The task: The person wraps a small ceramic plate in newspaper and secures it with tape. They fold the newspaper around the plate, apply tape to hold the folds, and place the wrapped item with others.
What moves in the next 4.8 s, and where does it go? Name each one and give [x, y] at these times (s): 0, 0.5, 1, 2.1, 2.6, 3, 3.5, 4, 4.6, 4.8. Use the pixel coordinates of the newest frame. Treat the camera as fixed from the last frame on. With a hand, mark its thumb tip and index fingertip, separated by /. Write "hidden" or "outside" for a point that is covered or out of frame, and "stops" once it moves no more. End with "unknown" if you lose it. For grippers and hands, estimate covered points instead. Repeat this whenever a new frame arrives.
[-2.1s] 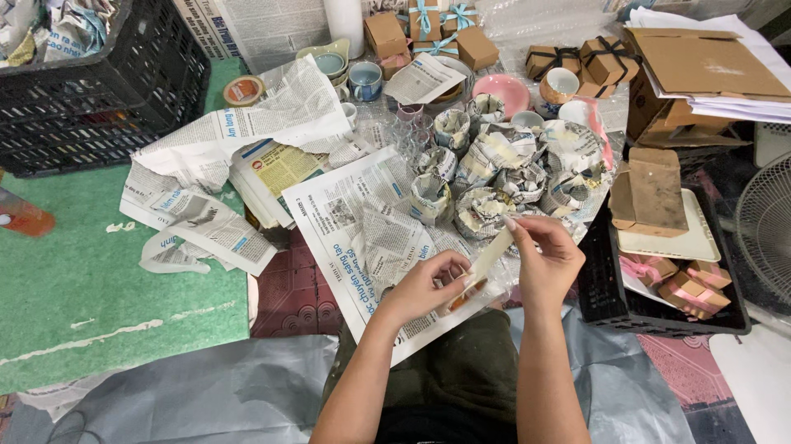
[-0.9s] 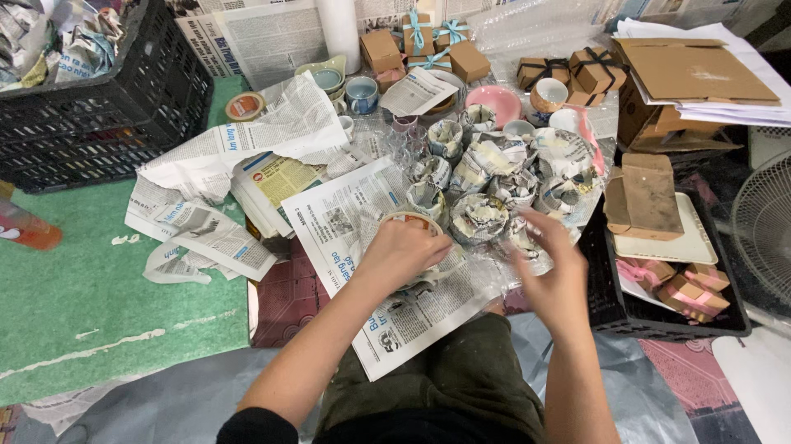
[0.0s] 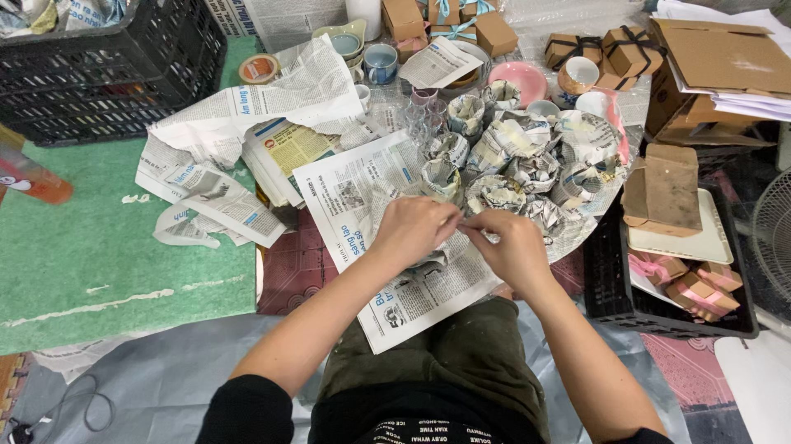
masking tape roll: [384, 191] [348, 176] [373, 166] stops
small plate wrapped in newspaper: [414, 259] [414, 259] [414, 259] [410, 235] stops
strip of masking tape: [462, 227] [501, 231] [499, 257] [434, 242] [434, 241] [436, 235] [470, 233] [433, 253] [429, 246] [426, 248]
left hand: [452, 217]/[448, 216] [370, 177]/[371, 157] [381, 207]/[390, 189] [414, 259]/[412, 239] [423, 271]/[403, 250] [423, 261]/[415, 259] [422, 261]/[415, 260] [421, 262]/[413, 257] [418, 254]/[410, 256] [429, 256]/[412, 258]
right hand: [466, 230]/[468, 224] [504, 237]/[506, 219] [503, 259]/[503, 252] [442, 236]/[440, 237] [441, 232]/[438, 233] [444, 230]/[438, 230] [472, 236]/[473, 219] [440, 246]/[442, 232] [432, 238]/[440, 228] [434, 240]/[441, 229]

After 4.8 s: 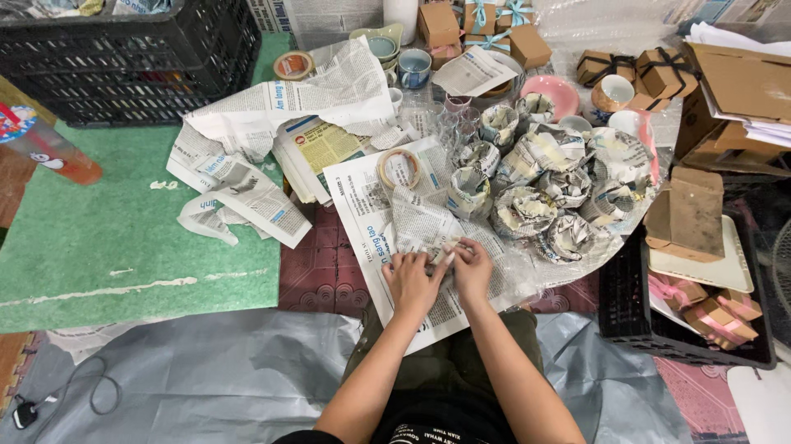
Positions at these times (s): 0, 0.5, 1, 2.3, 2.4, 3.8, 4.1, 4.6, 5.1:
strip of masking tape: [442, 254] [436, 256] [436, 253] [453, 281] [453, 280] [501, 283] [467, 270] [462, 258] [456, 255]
left hand: [446, 262]/[428, 264] [428, 263]/[424, 260] [422, 259]/[418, 254] [435, 291]/[433, 284] [435, 289]/[434, 281] [395, 289]/[389, 273] [420, 285]/[416, 257] [420, 266]/[420, 257] [424, 262]/[410, 235]
right hand: [451, 247]/[458, 236] [453, 242]/[457, 240] [456, 240]/[456, 237] [482, 279]/[477, 272] [483, 276]/[477, 268] [508, 267]/[505, 270] [465, 268]/[465, 270] [461, 249]/[459, 252] [456, 246]/[455, 247]

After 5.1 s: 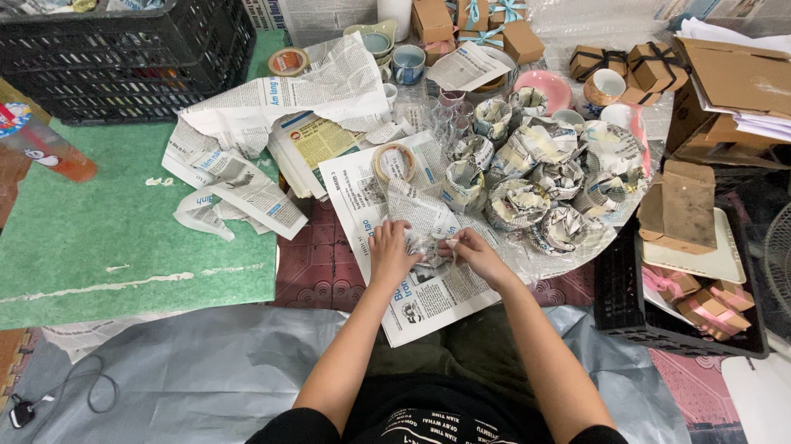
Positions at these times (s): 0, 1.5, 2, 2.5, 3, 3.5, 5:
strip of masking tape: [452, 250] [434, 252] [430, 248] stops
left hand: [421, 258]/[406, 231] [425, 268]/[421, 243] [432, 258]/[419, 247] [421, 251]/[415, 248] [423, 253]/[416, 250] [422, 254]/[416, 250] [414, 243]/[375, 218]
right hand: [452, 241]/[451, 242] [447, 230]/[446, 231] [447, 223]/[445, 224] [445, 233]/[448, 227] [442, 238]/[447, 232] [444, 239]/[446, 233] [443, 230]/[451, 225]

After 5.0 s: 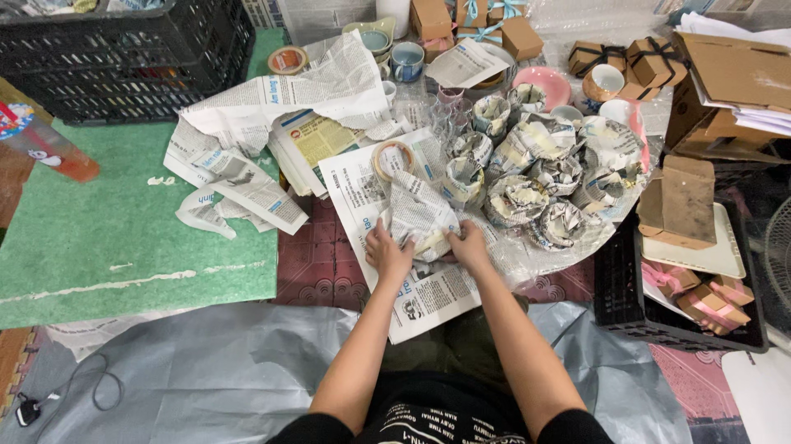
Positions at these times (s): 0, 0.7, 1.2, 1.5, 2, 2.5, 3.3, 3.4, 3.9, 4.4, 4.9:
small plate wrapped in newspaper: [424, 224] [419, 216] [443, 221] [452, 233] [459, 241] [455, 254] [448, 238] [442, 237] [424, 254] stops
strip of masking tape: [430, 244] [415, 231] [425, 252] [436, 257] hidden hidden hidden hidden hidden hidden hidden
left hand: [415, 240]/[375, 216] [404, 233]/[409, 234] [409, 217]/[414, 210] [419, 224]/[423, 217] [443, 244]/[430, 210] [446, 224]/[443, 236] [440, 213]/[430, 218] [435, 220]/[429, 208] [402, 253]/[412, 243] [406, 272]/[410, 264] [414, 273]/[409, 266]
right hand: [443, 227]/[451, 222] [431, 236]/[431, 227] [443, 253]/[440, 246] [474, 244]/[472, 232] [484, 243]/[486, 231] [482, 241]/[480, 236] [456, 234]/[456, 220] [453, 234]/[454, 220] [430, 266]/[432, 254] [427, 291]/[434, 276] [425, 278]/[434, 260]

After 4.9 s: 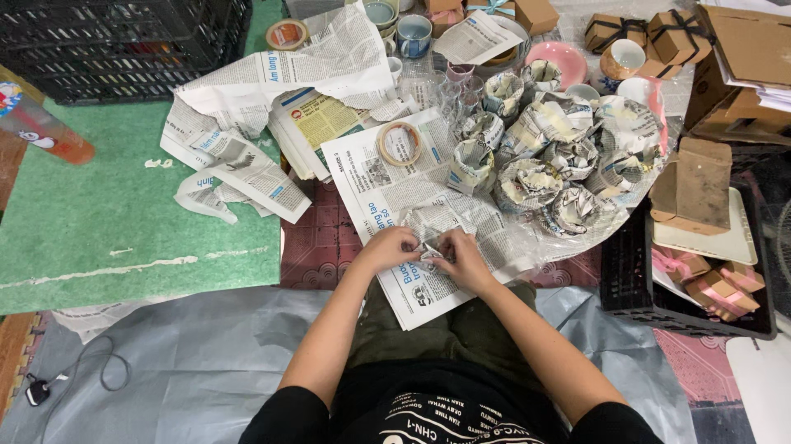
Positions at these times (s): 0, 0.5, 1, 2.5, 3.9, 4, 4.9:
masking tape roll: [399, 143] [399, 143] [399, 143] [399, 143] [399, 143] [399, 146] [470, 190]
small plate wrapped in newspaper: [428, 239] [439, 239] [440, 224] [424, 203] [429, 208] [430, 207] [435, 203]
left hand: [419, 258]/[414, 251] [425, 244]/[414, 243] [424, 226]/[416, 228] [421, 234]/[418, 227] [391, 182]/[398, 170] [390, 177]/[395, 169] [458, 223]/[459, 206]
right hand: [430, 264]/[439, 245] [446, 283]/[458, 247] [456, 233]/[474, 222] [438, 250]/[436, 224] [415, 256]/[423, 223] [414, 256]/[421, 223] [488, 225]/[498, 191]

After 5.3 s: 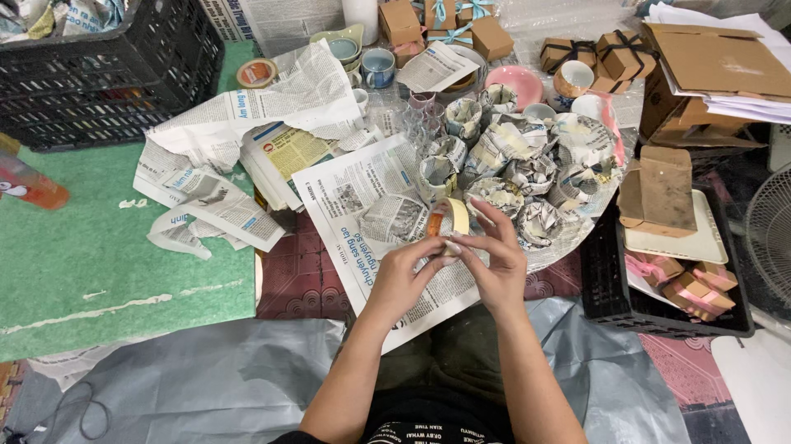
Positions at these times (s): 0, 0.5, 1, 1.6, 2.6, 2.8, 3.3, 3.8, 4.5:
masking tape roll: [447, 221] [457, 240] [452, 240] [456, 233] [427, 211] [430, 210] [420, 214] [408, 207] [416, 219]
left hand: [451, 261]/[449, 241] [472, 271]/[462, 259] [465, 249]/[468, 221] [483, 244]/[482, 223] [454, 231]/[449, 230] [447, 234]/[454, 227] [432, 229]/[436, 224] [429, 226]/[427, 225] [447, 240]/[449, 236]
right hand: [455, 249]/[457, 234] [483, 233]/[489, 228] [504, 215]/[509, 212] [541, 209]/[543, 206] [510, 223]/[514, 199] [471, 242]/[467, 211] [484, 253]/[458, 221] [485, 249]/[468, 230] [457, 250]/[457, 230]

